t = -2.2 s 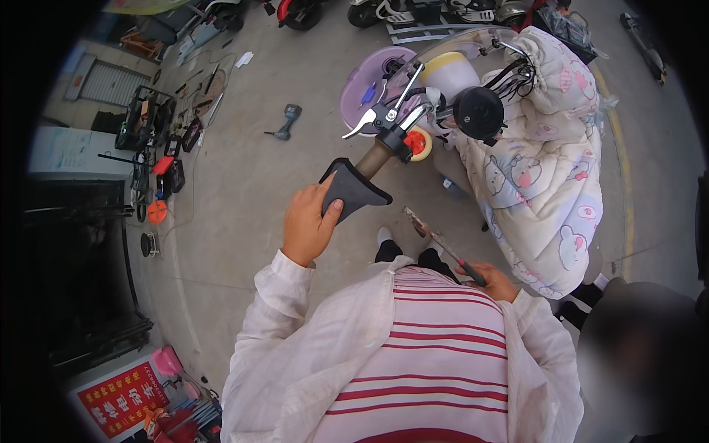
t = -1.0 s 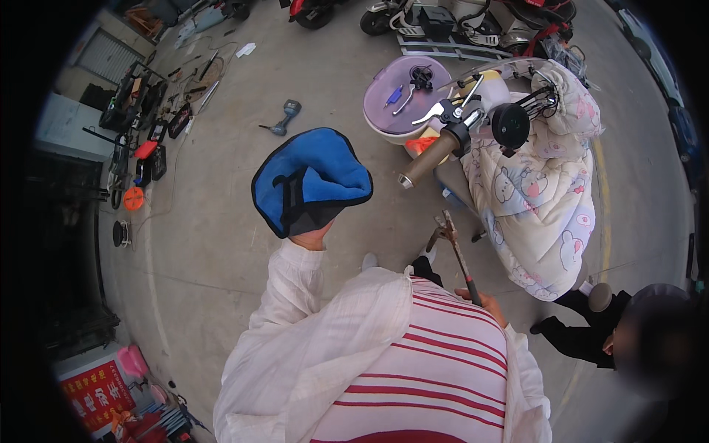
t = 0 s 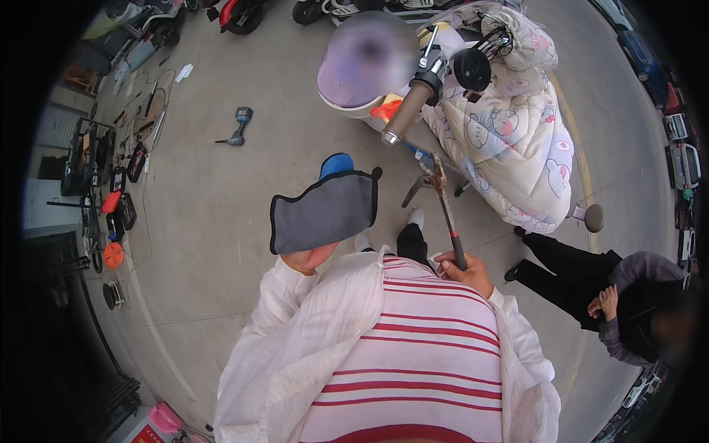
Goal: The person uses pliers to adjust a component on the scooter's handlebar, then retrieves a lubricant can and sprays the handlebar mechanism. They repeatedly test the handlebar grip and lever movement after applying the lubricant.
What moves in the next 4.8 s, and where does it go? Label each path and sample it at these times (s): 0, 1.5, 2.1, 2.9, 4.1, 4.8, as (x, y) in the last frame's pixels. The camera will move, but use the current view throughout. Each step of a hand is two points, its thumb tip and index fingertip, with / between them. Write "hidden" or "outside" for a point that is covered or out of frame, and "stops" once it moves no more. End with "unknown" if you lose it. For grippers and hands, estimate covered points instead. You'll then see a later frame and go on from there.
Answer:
long-handled pliers: (444, 203) (467, 183) (473, 165) (440, 147) (440, 158) (449, 150)
grey and blue cloth: (325, 208) (398, 155) (403, 142) (398, 140) (380, 146) (380, 146)
left hand: (307, 207)/(332, 187) (401, 148)/(383, 122) (399, 145)/(384, 114) (405, 148)/(379, 122) (442, 165)/(457, 177) (442, 170)/(451, 180)
right hand: (445, 264)/(439, 261) (501, 248)/(499, 249) (522, 231)/(526, 236) (503, 194)/(513, 194) (487, 205)/(499, 212) (524, 178)/(534, 172)

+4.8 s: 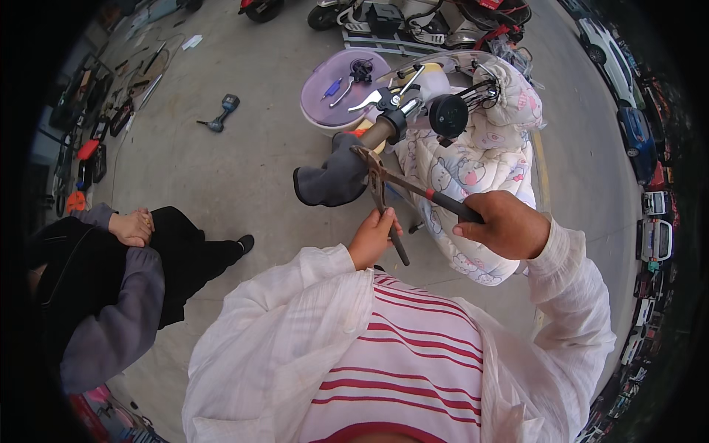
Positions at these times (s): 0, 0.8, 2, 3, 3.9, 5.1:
long-handled pliers: (397, 190) (387, 189) (392, 190) (389, 195) (369, 193) (381, 190)
left hand: (388, 208)/(395, 219) (392, 206)/(402, 220) (386, 197)/(407, 213) (420, 205)/(411, 206) (397, 204)/(381, 203) (410, 206)/(399, 200)
right hand: (459, 233)/(474, 229) (445, 241)/(457, 237) (447, 238)/(457, 232) (419, 253)/(407, 245) (407, 250)/(386, 221) (406, 259)/(395, 236)

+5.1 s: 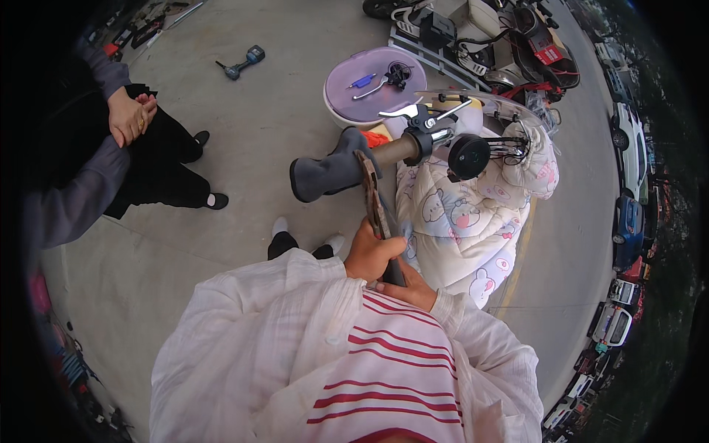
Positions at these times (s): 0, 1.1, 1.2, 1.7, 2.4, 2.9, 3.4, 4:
long-handled pliers: (378, 210) (363, 210) (357, 206) (335, 196) (383, 215) (384, 219) (345, 202) (379, 211)
left hand: (402, 239)/(392, 227) (390, 240)/(378, 228) (383, 236)/(371, 223) (362, 221)/(352, 206) (409, 222)/(395, 231) (408, 224)/(393, 235) (371, 228)/(360, 212) (400, 230)/(389, 225)
right hand: (379, 288)/(374, 259) (371, 288)/(373, 252) (363, 278)/(365, 241) (342, 246)/(344, 216) (386, 284)/(386, 288) (385, 291)/(395, 291) (352, 258)/(353, 228) (377, 281)/(378, 267)

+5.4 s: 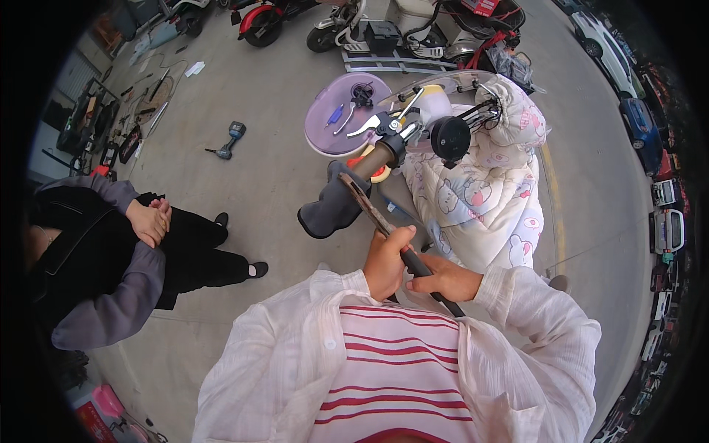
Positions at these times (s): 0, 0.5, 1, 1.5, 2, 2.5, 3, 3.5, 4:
long-handled pliers: (384, 225) (381, 230) (390, 271) (446, 290) (444, 289) (333, 184) (346, 96) (362, 95) (358, 96)
grey and blue cloth: (331, 205) (331, 205) (304, 186) (300, 130) (339, 125) stops
left hand: (408, 228)/(399, 240) (374, 233)/(384, 233) (285, 195)/(306, 186) (293, 123)/(294, 123) (314, 126)/(314, 135) (317, 216)/(315, 225) (335, 111)/(335, 123) (347, 108)/(344, 107) (333, 171)/(337, 193)
right hand: (409, 286)/(409, 271) (424, 282)/(428, 276) (416, 317)/(419, 312) (439, 331)/(440, 334) (428, 330)/(427, 333) (353, 223)/(353, 225) (353, 160)/(357, 150) (368, 134)/(368, 131) (386, 187)/(368, 185)

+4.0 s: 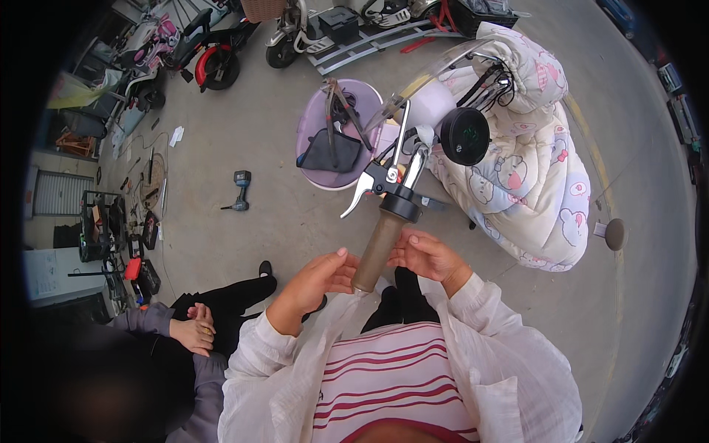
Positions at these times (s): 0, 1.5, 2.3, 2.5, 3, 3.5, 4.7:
left hand: (344, 245)/(358, 261) (395, 265)/(383, 270) (387, 271)/(379, 273) (386, 281)/(380, 283) (390, 290)/(387, 288) (396, 294)/(401, 294) (395, 269)/(381, 279)
right hand: (410, 231)/(389, 233) (475, 173)/(461, 182) (396, 218)/(382, 227) (380, 218)/(380, 234) (377, 217)/(381, 231) (385, 224)/(389, 232) (369, 224)/(374, 239)

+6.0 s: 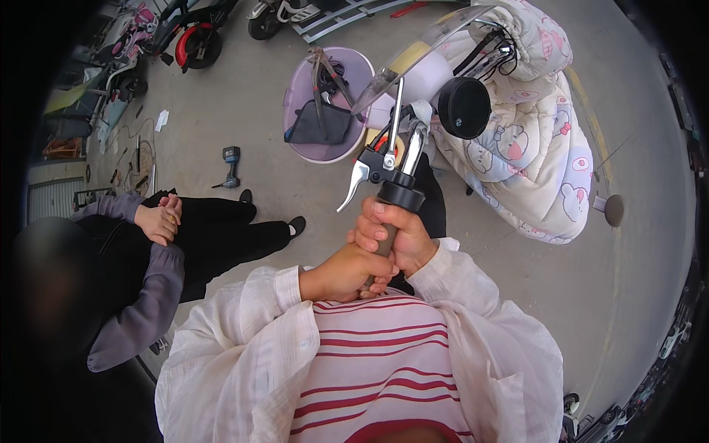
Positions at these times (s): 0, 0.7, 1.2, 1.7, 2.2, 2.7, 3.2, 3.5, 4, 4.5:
left hand: (396, 269)/(385, 273) (397, 274)/(394, 276) (395, 267)/(385, 271) (394, 269)/(380, 276) (389, 254)/(377, 263) (317, 248)/(333, 262) (298, 259)/(306, 267) (294, 261)/(302, 269) (307, 262)/(312, 267) (353, 233)/(351, 229)
right hand: (378, 204)/(385, 221) (387, 201)/(390, 216) (375, 203)/(380, 213) (363, 210)/(376, 212) (368, 202)/(365, 207) (425, 253)/(403, 262) (406, 262)/(393, 267) (408, 255)/(393, 257) (413, 174)/(394, 165) (421, 177)/(399, 173)

